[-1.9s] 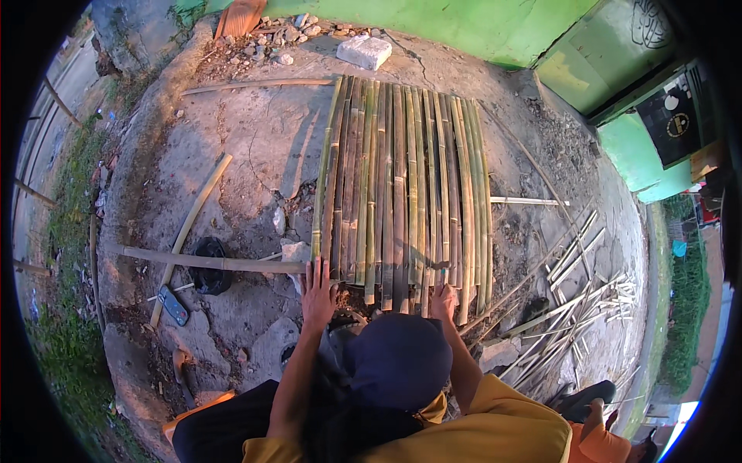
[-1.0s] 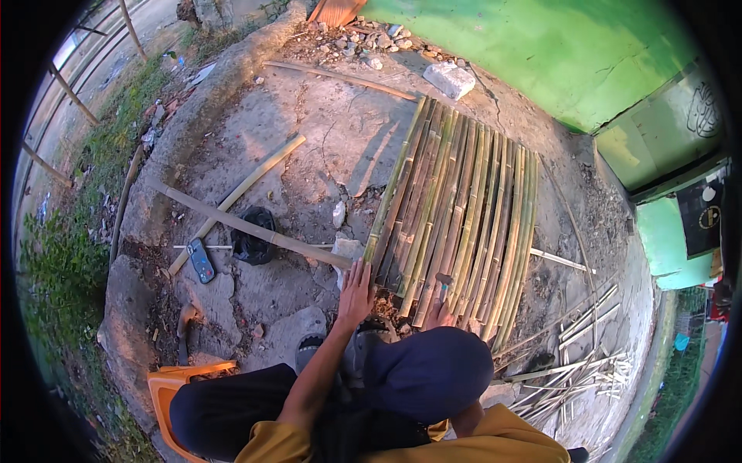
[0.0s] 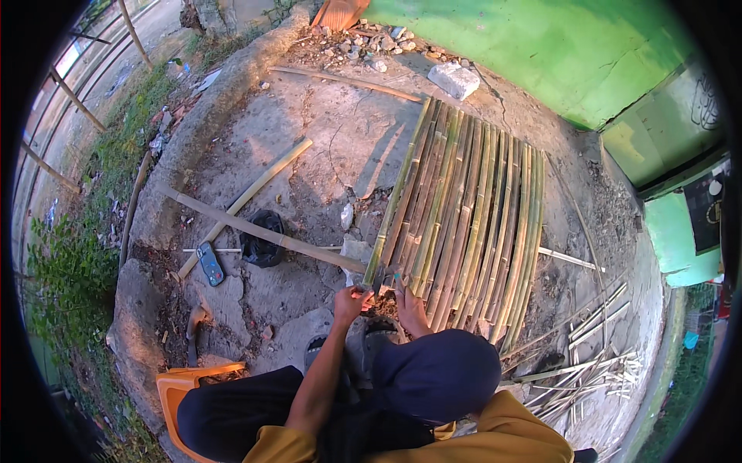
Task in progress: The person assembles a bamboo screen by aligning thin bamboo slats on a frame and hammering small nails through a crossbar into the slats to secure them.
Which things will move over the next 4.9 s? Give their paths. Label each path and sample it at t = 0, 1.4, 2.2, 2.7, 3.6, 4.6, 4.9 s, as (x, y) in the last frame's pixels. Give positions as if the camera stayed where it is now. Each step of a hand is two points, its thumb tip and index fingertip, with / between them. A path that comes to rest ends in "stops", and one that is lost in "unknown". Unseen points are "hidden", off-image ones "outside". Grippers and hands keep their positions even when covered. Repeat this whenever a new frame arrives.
small hammer with teal handle: (399, 280) (486, 326) (470, 315) (439, 292) (391, 276) (425, 286) (434, 296)
left hand: (371, 289)/(368, 293) (374, 292)/(368, 297) (352, 279)/(342, 279) (367, 258)/(355, 236) unknown
right hand: (396, 290)/(400, 286) (479, 325)/(476, 333) (464, 317)/(464, 325) (437, 301)/(438, 301) (390, 284)/(396, 278) (421, 294)/(423, 293) (430, 302)/(432, 307)

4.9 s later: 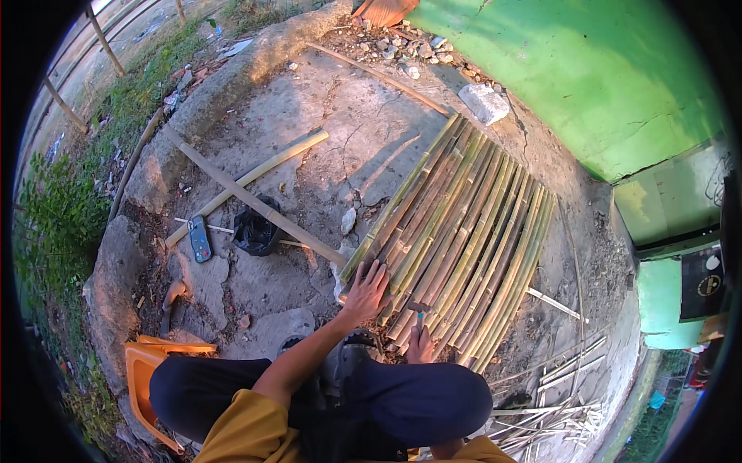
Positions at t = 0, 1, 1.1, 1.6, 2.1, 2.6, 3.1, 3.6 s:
small hammer with teal handle: (420, 318) (428, 317) (429, 319) (428, 318) (432, 316) (435, 319) (425, 310) (418, 303)
left hand: (391, 296)/(390, 267) (394, 271)/(381, 239) (394, 275)/(383, 243) (391, 297)/(385, 268) (398, 320)/(396, 292) (412, 326)/(415, 296) (401, 326)/(408, 300) (390, 321)/(393, 311)
right hand: (415, 324)/(416, 328) (422, 323)/(423, 329) (424, 325)/(425, 330) (422, 324)/(424, 331) (427, 321)/(429, 328) (428, 323)/(430, 326) (422, 319)/(428, 316) (417, 311)/(417, 313)

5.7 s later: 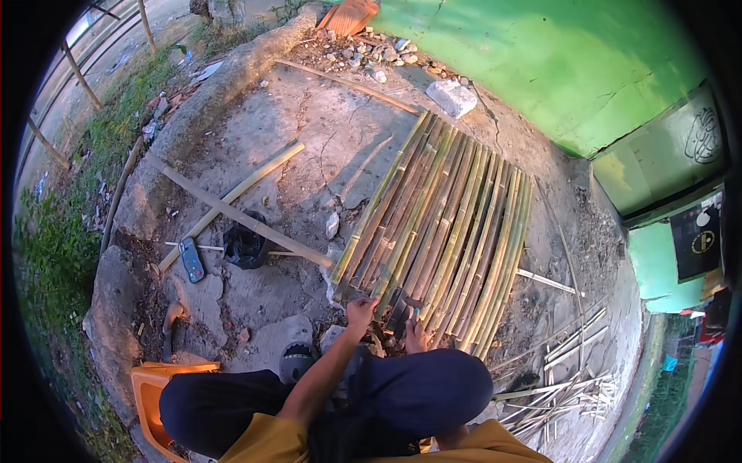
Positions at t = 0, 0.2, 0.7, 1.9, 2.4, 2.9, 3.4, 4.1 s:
small hammer with teal handle: (412, 314) (413, 315) (410, 313) (396, 296) (410, 296) (420, 299) (416, 310) (424, 309)
left hand: (381, 295)/(376, 303) (380, 293)/(378, 301) (373, 296)/(368, 302) (379, 295)/(374, 303) (374, 289)/(370, 295) (396, 317)/(387, 313) (391, 320)/(387, 319) (398, 312)/(394, 296)
right hand: (408, 318)/(407, 323) (409, 317)/(409, 323) (403, 317)/(402, 321) (393, 298)/(400, 292) (403, 301)/(409, 300) (403, 307)/(417, 306) (413, 312)/(420, 309) (424, 313)/(429, 310)

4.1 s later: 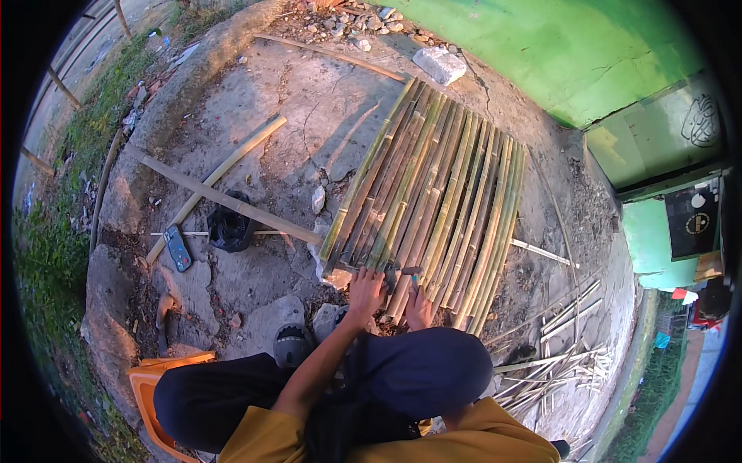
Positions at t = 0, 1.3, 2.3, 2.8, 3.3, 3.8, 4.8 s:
small hammer with teal handle: (414, 282) (475, 306) (455, 296) (425, 311) hidden hidden hidden
right hand: (414, 286)/(419, 283) (472, 304)/(474, 308) (448, 298)/(452, 300) (425, 320)/(433, 314) (419, 336)/(428, 327) (479, 296)/(490, 301) (498, 294)/(491, 292)

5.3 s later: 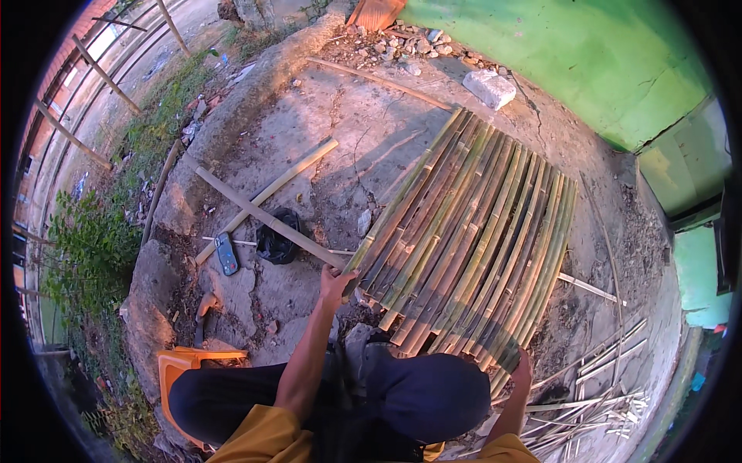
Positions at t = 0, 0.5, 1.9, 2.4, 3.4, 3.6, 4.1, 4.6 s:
left hand: (354, 269)/(337, 258) (352, 266)/(337, 261) (353, 265)/(324, 254) (381, 280)/(360, 254) (383, 285)/(370, 257) unknown
right hand: (517, 345)/(514, 339) (520, 342)/(513, 341) (499, 324)/(517, 329) (471, 316)/(495, 316) (420, 255)/(438, 237) (451, 256)/(473, 245) (492, 276)/(515, 272) (497, 294)/(518, 295)

